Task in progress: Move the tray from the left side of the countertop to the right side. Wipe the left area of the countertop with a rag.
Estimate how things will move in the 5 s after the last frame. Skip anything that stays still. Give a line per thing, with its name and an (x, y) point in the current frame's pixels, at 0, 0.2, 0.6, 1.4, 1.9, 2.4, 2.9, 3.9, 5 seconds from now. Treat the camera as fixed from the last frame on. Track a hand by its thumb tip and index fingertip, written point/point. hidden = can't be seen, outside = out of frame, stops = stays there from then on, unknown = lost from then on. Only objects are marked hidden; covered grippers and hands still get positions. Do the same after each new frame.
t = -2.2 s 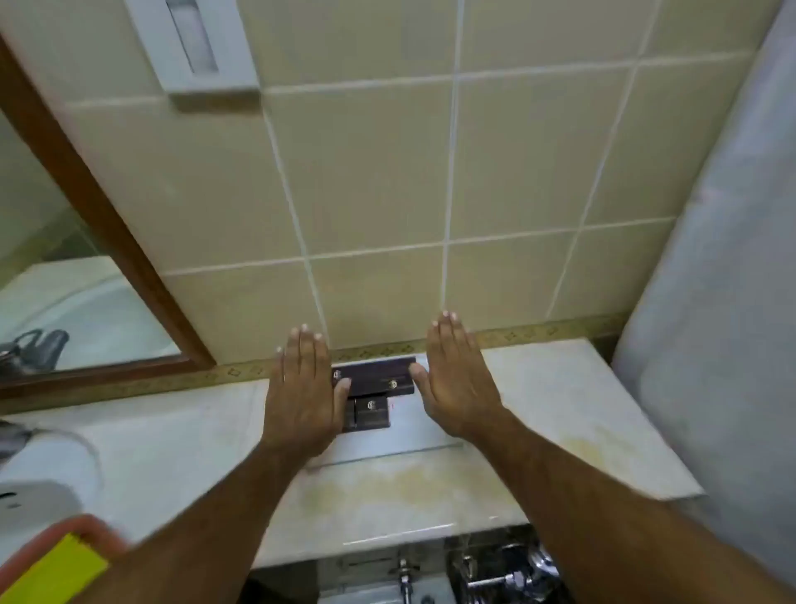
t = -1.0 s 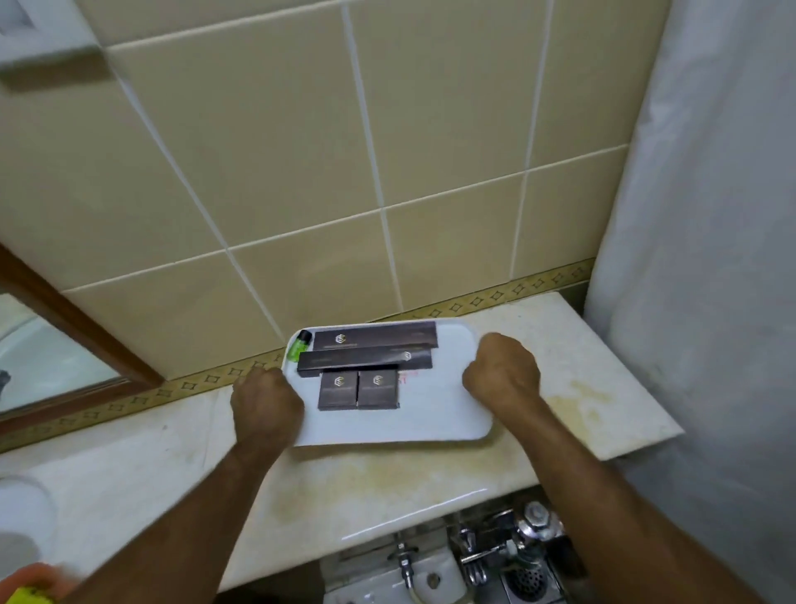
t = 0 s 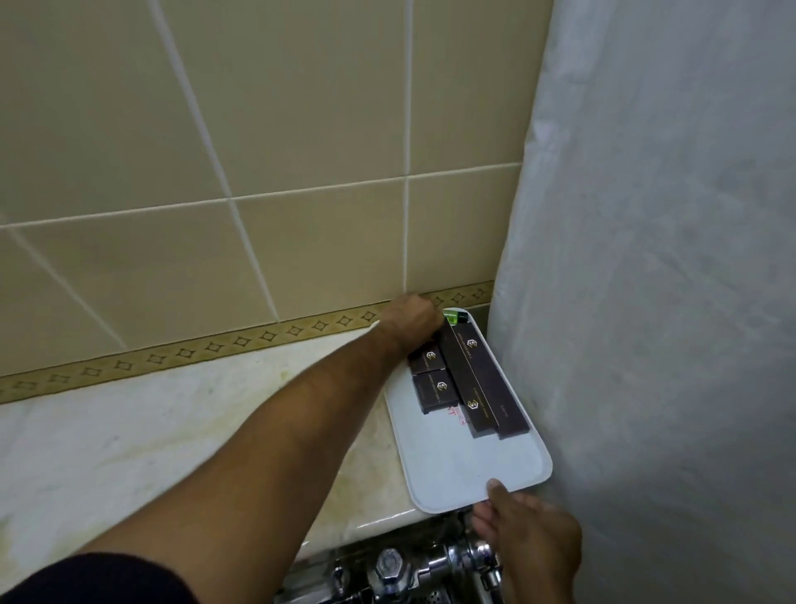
white tray with toiletries: (459, 408) (459, 407) (383, 412) stops
yellow rag: outside outside outside outside outside outside (11, 559) (279, 475) (353, 455)
left hand: (424, 326)/(418, 323) (386, 343)/(390, 343) outside outside outside outside outside outside outside/(1, 504)
right hand: (484, 487)/(493, 507) (485, 486)/(491, 508) (166, 583)/outside outside outside outside outside (231, 473)/(268, 428) (314, 449)/(340, 407)

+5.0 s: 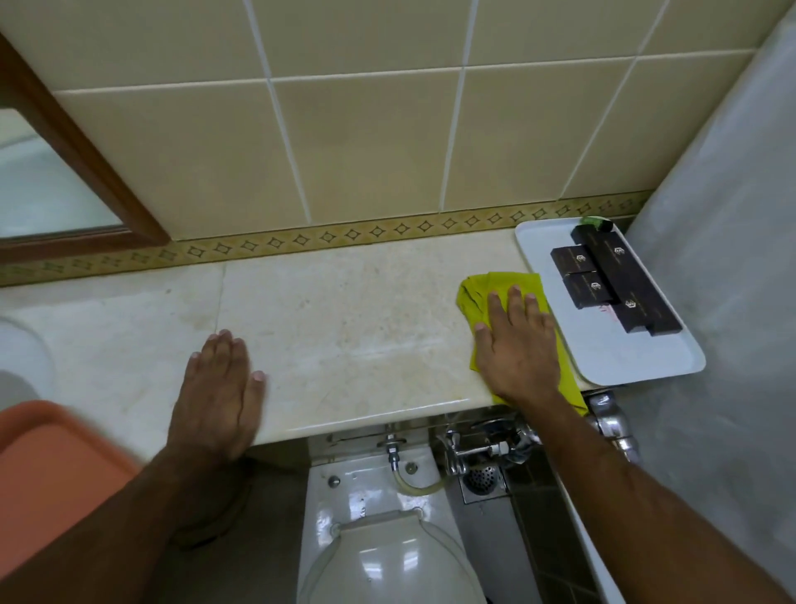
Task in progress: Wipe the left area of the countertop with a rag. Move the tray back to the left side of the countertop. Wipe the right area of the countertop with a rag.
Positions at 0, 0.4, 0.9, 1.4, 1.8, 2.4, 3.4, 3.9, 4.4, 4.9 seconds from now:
white tray with toiletries: (604, 300) (604, 300) (604, 300) (604, 300) (604, 300) (650, 304) (456, 292) (369, 292) stops
yellow rag: (516, 336) (403, 365) (196, 378) (168, 414) (189, 408) (189, 408) (189, 408) (189, 408) (200, 414) (340, 363)
left hand: (259, 374)/(238, 340) (218, 370)/(198, 344) (77, 468)/(48, 435) (82, 480)/(53, 458) (156, 424)/(120, 415) (548, 224)/(534, 229) (328, 313)/(327, 324) (261, 342)/(253, 349) (155, 380)/(137, 360) (334, 265)/(335, 267)
right hand: (484, 328)/(500, 296) (362, 353)/(395, 322) (144, 391)/(165, 344) (158, 454)/(152, 406) (383, 449)/(390, 442) (659, 358)/(654, 385) (546, 272)/(556, 276) (447, 256)/(450, 252) (360, 329)/(365, 314) (331, 384)/(318, 354)

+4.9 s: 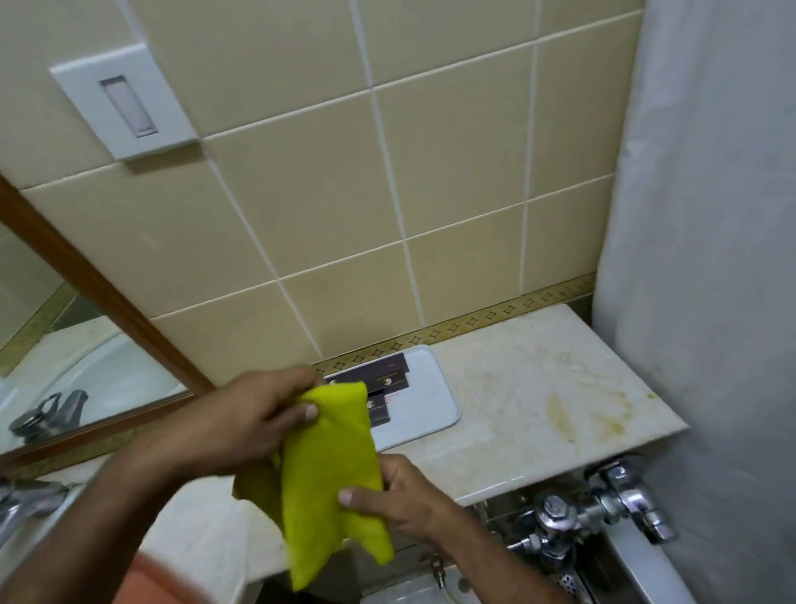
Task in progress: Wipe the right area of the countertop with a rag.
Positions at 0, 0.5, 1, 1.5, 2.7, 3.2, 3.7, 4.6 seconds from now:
yellow rag: (326, 476) (513, 421) (510, 411) (566, 347) (366, 522) (218, 538) (209, 538) outside
left hand: (317, 407)/(319, 407) (491, 365)/(483, 365) (440, 393)/(427, 372) (442, 391)/(426, 372) outside outside/(143, 587) outside/(141, 596) (68, 590)/(63, 593)
right hand: (337, 494)/(329, 470) (537, 431)/(552, 423) (467, 421)/(463, 391) (532, 353)/(526, 327) (337, 530)/(347, 486) (187, 550)/(187, 504) (255, 528)/(284, 513) outside

